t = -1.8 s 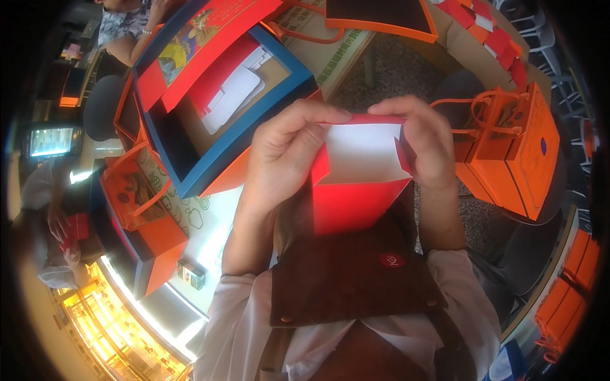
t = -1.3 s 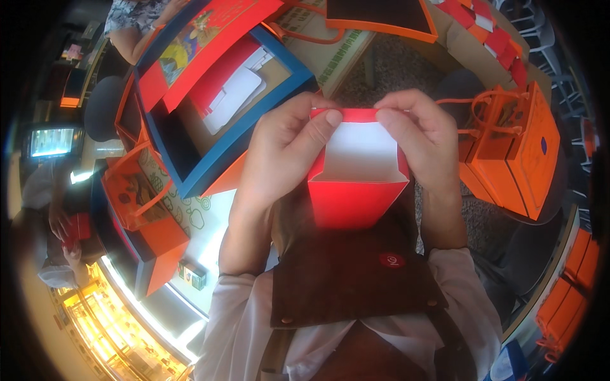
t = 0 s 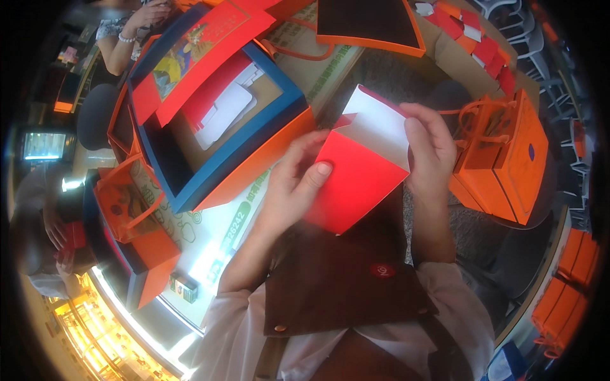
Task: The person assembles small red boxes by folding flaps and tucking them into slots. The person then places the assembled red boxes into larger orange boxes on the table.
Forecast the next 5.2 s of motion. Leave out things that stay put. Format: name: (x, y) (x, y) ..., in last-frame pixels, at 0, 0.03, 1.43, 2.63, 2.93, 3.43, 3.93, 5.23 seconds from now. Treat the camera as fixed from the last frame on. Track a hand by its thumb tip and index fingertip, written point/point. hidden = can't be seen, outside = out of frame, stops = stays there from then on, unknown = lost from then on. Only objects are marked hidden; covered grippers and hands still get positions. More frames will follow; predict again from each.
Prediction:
small red cardboard box: (358, 170) (357, 171) (341, 185) (336, 191) (330, 191) (327, 195) stops
left hand: (330, 165)/(324, 135) (330, 166)/(324, 134) (317, 182)/(315, 135) (312, 180)/(302, 144) (313, 176)/(295, 132) (312, 181)/(303, 130) (304, 159)/(301, 133) (282, 159)/(307, 144)
right hand: (409, 123)/(402, 110) (411, 125)/(404, 111) (390, 151)/(394, 128) (381, 158)/(375, 129) (379, 167)/(372, 143) (381, 165)/(372, 151) (376, 163)/(367, 149) (371, 173)/(360, 160)

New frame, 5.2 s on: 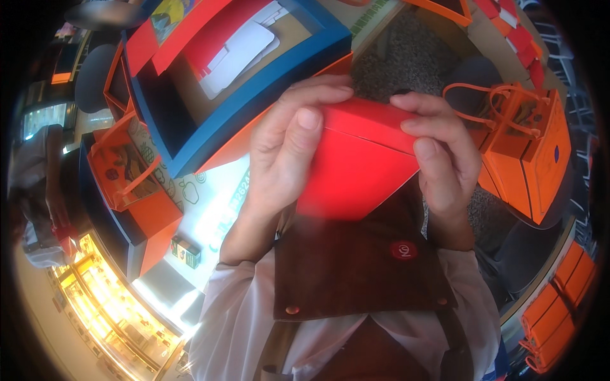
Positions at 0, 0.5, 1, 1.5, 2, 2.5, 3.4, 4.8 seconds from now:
small red cardboard box: (360, 162) (360, 159) (360, 161) (352, 170) (351, 177) (348, 178) (349, 173) (363, 163)
left hand: (314, 114)/(345, 98) (322, 104)/(347, 93) (328, 126)/(347, 113) (342, 121)/(351, 105) (346, 116)/(357, 104) (341, 127)/(356, 109) (339, 117)/(342, 94) (352, 147)/(348, 87)
right hand: (418, 144)/(408, 127) (418, 134)/(408, 121) (413, 146)/(408, 133) (411, 138)/(403, 126) (401, 132)/(389, 119) (403, 131)/(390, 120) (400, 126)/(388, 116) (396, 125)/(391, 115)

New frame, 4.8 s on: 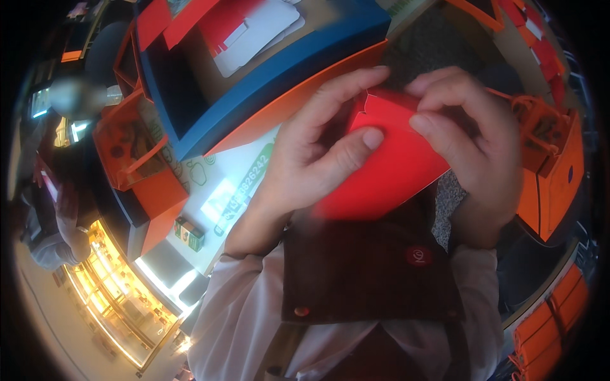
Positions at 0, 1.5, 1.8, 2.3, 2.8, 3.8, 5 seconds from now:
small red cardboard box: (389, 160) (379, 171) (379, 173) (384, 170) (383, 170) (382, 170) (380, 184)
left hand: (378, 142)/(378, 77) (387, 137)/(375, 62) (377, 138)/(370, 64) (374, 135)/(368, 69) (393, 122)/(387, 73) (385, 133)/(379, 81) (361, 135)/(358, 81)
right hand: (427, 123)/(422, 112) (408, 109)/(383, 88) (401, 110)/(375, 90) (402, 112)/(377, 93) (421, 109)/(399, 92) (417, 112)/(391, 96) (401, 133)/(372, 101)

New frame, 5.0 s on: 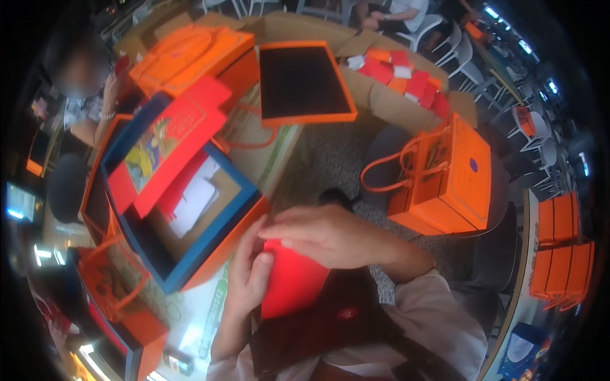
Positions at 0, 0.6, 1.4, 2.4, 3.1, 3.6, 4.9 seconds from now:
small red cardboard box: (293, 278) (286, 278) (283, 271) (291, 260) (288, 262) (288, 262) (287, 256)
left hand: (270, 253)/(261, 219) (256, 245)/(257, 220) (240, 239)/(245, 223) (265, 252)/(259, 237) (262, 248)/(261, 236) (263, 245)/(265, 232) (242, 245)/(251, 228)
right hand: (290, 243)/(266, 232) (281, 244)/(268, 231) (289, 236)/(284, 222) (316, 228)/(315, 233) (315, 226)/(308, 224) (315, 221)/(303, 223) (311, 254)/(311, 194)

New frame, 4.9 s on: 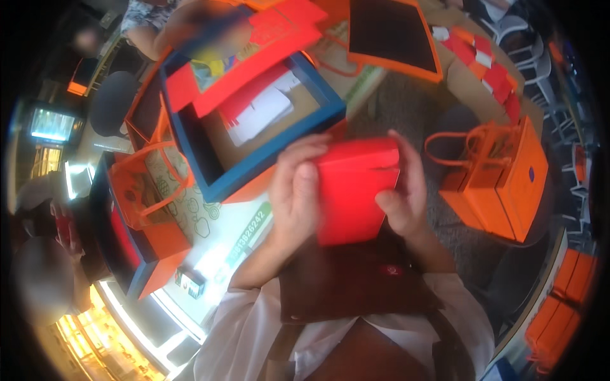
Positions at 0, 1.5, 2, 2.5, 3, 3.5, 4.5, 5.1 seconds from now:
small red cardboard box: (353, 190) (367, 203) (354, 192) (359, 198) (367, 203) (369, 197) (368, 192) (362, 195)
left hand: (310, 166)/(322, 151) (360, 181)/(367, 162) (341, 165)/(344, 147) (349, 179)/(359, 139) (362, 194)/(362, 145) (366, 196)/(361, 131) (369, 163)/(372, 133) (354, 163)/(361, 141)
right hand: (379, 195)/(389, 135) (382, 173)/(388, 171) (371, 190)/(379, 150) (367, 194)/(369, 155) (367, 196)/(371, 157) (370, 192)/(373, 154) (386, 190)/(385, 152) (378, 194)/(376, 157)

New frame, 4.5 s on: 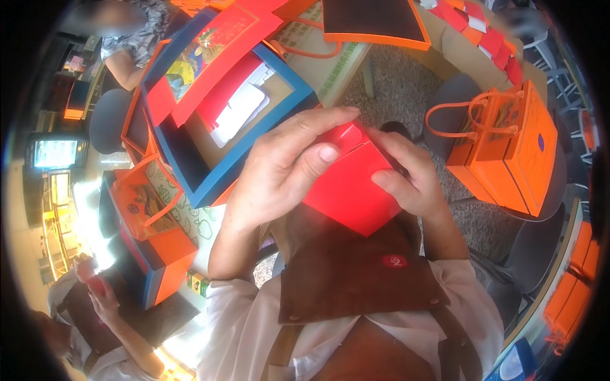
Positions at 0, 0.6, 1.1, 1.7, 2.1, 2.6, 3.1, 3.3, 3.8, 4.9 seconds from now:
small red cardboard box: (351, 181) (344, 184) (343, 188) (349, 183) (356, 183) (354, 188) (350, 191) (344, 194) (343, 199) (352, 191)
left hand: (341, 152)/(346, 116) (326, 153)/(335, 127) (327, 159)/(335, 135) (336, 174)/(339, 132) (334, 167)/(332, 121) (343, 175)/(346, 131) (333, 162)/(346, 140) (329, 159)/(340, 146) (330, 157)/(341, 155) (335, 148)/(346, 137)
right hand: (374, 175)/(369, 134) (366, 181)/(359, 141) (359, 174)/(354, 141) (356, 168)/(354, 134) (370, 175)/(365, 143) (381, 182)/(375, 152) (378, 179)/(371, 151) (373, 182)/(365, 155) (368, 183)/(360, 158) (372, 174)/(365, 149)

